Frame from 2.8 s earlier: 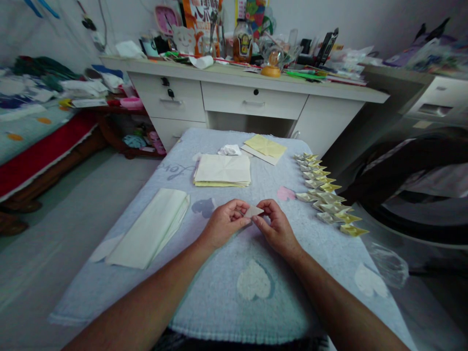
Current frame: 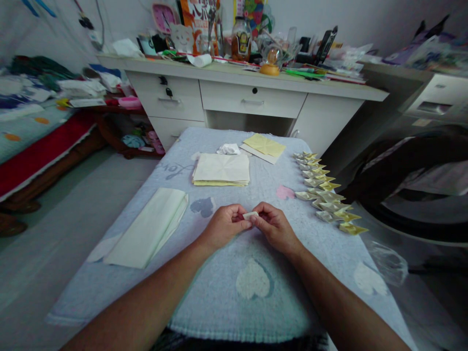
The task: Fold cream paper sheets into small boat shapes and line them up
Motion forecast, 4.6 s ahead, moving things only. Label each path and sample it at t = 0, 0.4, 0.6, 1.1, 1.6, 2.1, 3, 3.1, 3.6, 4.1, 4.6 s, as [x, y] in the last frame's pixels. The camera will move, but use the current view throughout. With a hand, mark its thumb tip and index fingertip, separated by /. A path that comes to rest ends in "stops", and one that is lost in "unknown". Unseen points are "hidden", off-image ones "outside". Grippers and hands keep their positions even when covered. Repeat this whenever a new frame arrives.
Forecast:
small folded cream paper: [250, 215] [251, 217] [251, 216] [249, 221] [246, 224] stops
left hand: [254, 224]/[248, 222] [255, 224]/[249, 223] [256, 219]/[249, 222] [247, 218]/[247, 216] [242, 220]/[246, 220] [242, 229]/[246, 224] [240, 225]/[241, 227] stops
right hand: [251, 218]/[253, 220] [251, 217]/[253, 221] [250, 216]/[251, 221] [249, 221]/[252, 214] [252, 226]/[248, 224] [250, 227]/[244, 225] [248, 226]/[247, 229] [249, 228]/[246, 227] [247, 228]/[244, 227] [244, 226]/[243, 230] [247, 224]/[247, 229]

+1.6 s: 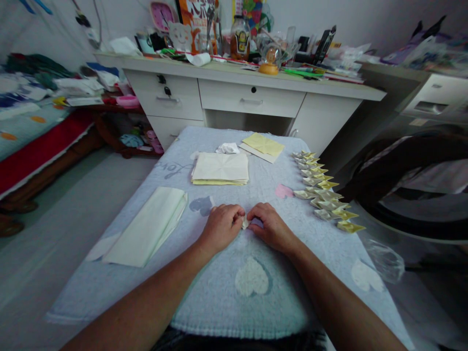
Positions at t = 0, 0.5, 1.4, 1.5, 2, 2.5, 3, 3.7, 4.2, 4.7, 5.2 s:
left hand: [241, 218]/[245, 219] [241, 228]/[245, 223] [239, 224]/[240, 226] [239, 224]/[240, 226] [239, 223]/[239, 229] [238, 225]/[239, 227] [240, 222]/[240, 227] [237, 221]/[238, 225] [236, 221]/[237, 226] [238, 219]/[237, 223] [236, 218]/[236, 222]

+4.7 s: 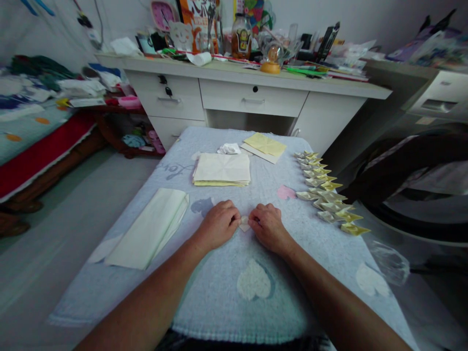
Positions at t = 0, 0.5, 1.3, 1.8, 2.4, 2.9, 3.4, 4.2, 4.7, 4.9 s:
small folded cream paper: [244, 223] [245, 224] [245, 221] [246, 221] [247, 217] [247, 218] [245, 221] [250, 215] [252, 213] [254, 213]
left hand: [240, 221]/[238, 224] [238, 219]/[238, 223] [244, 221]/[241, 219] [246, 221]/[246, 212] [246, 215]/[244, 218] [249, 216]/[244, 219] [247, 216]/[244, 218] [248, 212]/[245, 212] stops
right hand: [251, 220]/[250, 226] [250, 219]/[251, 224] [249, 221]/[249, 217] [248, 223]/[248, 223] [247, 223]/[248, 223] [249, 216]/[248, 226] [247, 221]/[246, 226] [244, 226]/[248, 223] [247, 221]/[243, 223] [251, 221]/[246, 224]

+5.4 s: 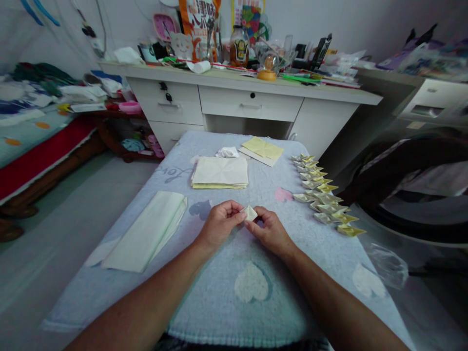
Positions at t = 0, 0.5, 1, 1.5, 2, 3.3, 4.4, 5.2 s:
small folded cream paper: [250, 214] [249, 215] [247, 219] [245, 226] stops
left hand: [247, 214]/[245, 213] [244, 218]/[243, 216] [241, 220]/[247, 220] [240, 224]/[242, 228] [243, 226]/[243, 231] [243, 220]/[242, 226] [243, 221]/[241, 220] [247, 222]/[246, 220]

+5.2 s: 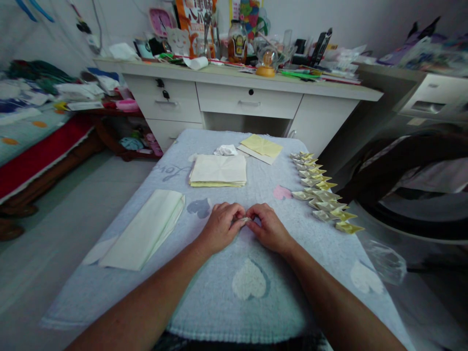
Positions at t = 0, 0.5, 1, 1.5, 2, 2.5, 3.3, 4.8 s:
left hand: [245, 221]/[244, 219] [242, 221]/[242, 216] [237, 206]/[243, 212] [245, 218]/[243, 225] [243, 214]/[239, 222] [246, 220]/[243, 220] stops
right hand: [247, 221]/[246, 221] [244, 224]/[244, 219] [247, 218]/[251, 223] [246, 219]/[250, 223] [247, 220]/[250, 224] [246, 221]/[250, 230] [246, 221]/[252, 232] [249, 217]/[247, 219]

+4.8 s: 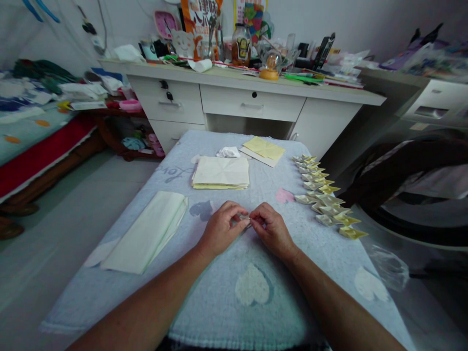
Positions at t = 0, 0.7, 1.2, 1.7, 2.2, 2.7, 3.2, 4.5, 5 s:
left hand: [248, 221]/[249, 216] [233, 204]/[233, 208] [233, 203]/[233, 207] [239, 205]/[239, 206] [247, 219]/[244, 219] [244, 210]/[244, 219] [243, 208]/[244, 218] [247, 212]/[246, 206] [250, 216]/[250, 214]
right hand: [252, 220]/[250, 222] [257, 216]/[257, 219] [249, 223]/[251, 212] [250, 217]/[250, 219] [247, 220]/[245, 221] [248, 219]/[247, 222] [250, 218]/[250, 227] [252, 215]/[252, 221] [250, 219]/[255, 221]

